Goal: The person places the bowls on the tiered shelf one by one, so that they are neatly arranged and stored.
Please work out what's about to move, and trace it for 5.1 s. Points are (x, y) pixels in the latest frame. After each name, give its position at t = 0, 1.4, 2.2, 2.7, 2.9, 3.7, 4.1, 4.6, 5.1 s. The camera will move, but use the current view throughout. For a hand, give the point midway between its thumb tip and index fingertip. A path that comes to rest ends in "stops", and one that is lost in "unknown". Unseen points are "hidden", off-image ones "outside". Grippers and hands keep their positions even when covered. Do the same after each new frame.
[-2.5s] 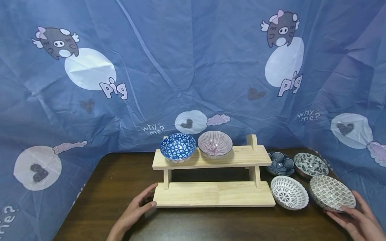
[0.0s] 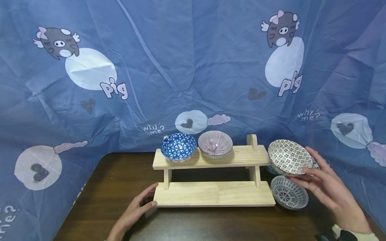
white bowl with brown lattice pattern: (289, 158) (259, 149) (254, 146) stops
right hand: (299, 156) (268, 145) (263, 142) (261, 141) (261, 141) (266, 144) (276, 150) (285, 158) (300, 173)

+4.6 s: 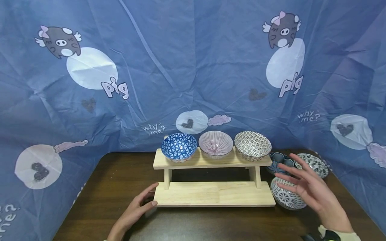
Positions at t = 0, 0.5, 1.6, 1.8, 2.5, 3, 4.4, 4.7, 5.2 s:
white bowl with black radial dashes: (288, 193) (288, 193) (288, 193) (288, 193) (289, 192) (289, 191) (293, 191) (296, 190) (296, 189)
right hand: (285, 159) (300, 174) (317, 193) (310, 195) (299, 190) (297, 188) (301, 191) (304, 189) (305, 188)

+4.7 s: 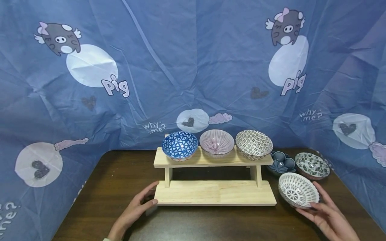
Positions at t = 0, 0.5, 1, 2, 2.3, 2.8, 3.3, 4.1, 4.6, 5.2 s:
white bowl with black radial dashes: (299, 191) (299, 190) (292, 189) (260, 185) (250, 184) (234, 185) (221, 187) (201, 189) (191, 189) (182, 190)
right hand: (306, 188) (307, 187) (300, 186) (269, 180) (259, 178) (243, 177) (230, 178) (211, 180) (202, 180) (193, 182)

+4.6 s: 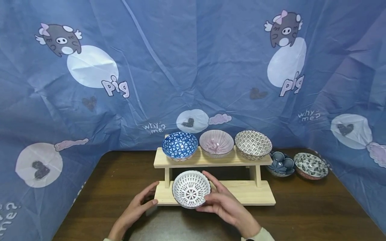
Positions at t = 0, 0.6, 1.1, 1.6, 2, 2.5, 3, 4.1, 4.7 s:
white bowl with black radial dashes: (191, 189) (182, 190) (178, 190) (180, 189) stops
right hand: (202, 181) (193, 182) (190, 182) (191, 181) (193, 180) (194, 180) (200, 179) (229, 183) (253, 184)

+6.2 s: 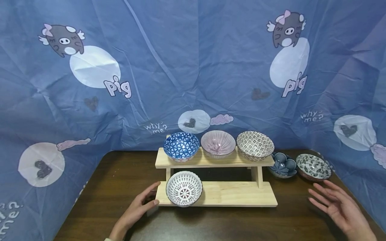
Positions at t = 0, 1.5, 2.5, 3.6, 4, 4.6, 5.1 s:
dark floral patterned bowl: (314, 167) (314, 167) (313, 167) (315, 170) (318, 173) (321, 177) (313, 180)

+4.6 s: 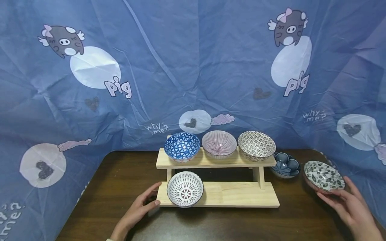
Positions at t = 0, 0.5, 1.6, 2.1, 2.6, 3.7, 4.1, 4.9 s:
dark floral patterned bowl: (324, 177) (316, 180) (292, 186) (280, 187) (265, 188) (238, 187) (231, 187) (225, 189)
right hand: (331, 178) (325, 179) (301, 184) (290, 185) (275, 185) (248, 181) (241, 180) (234, 181)

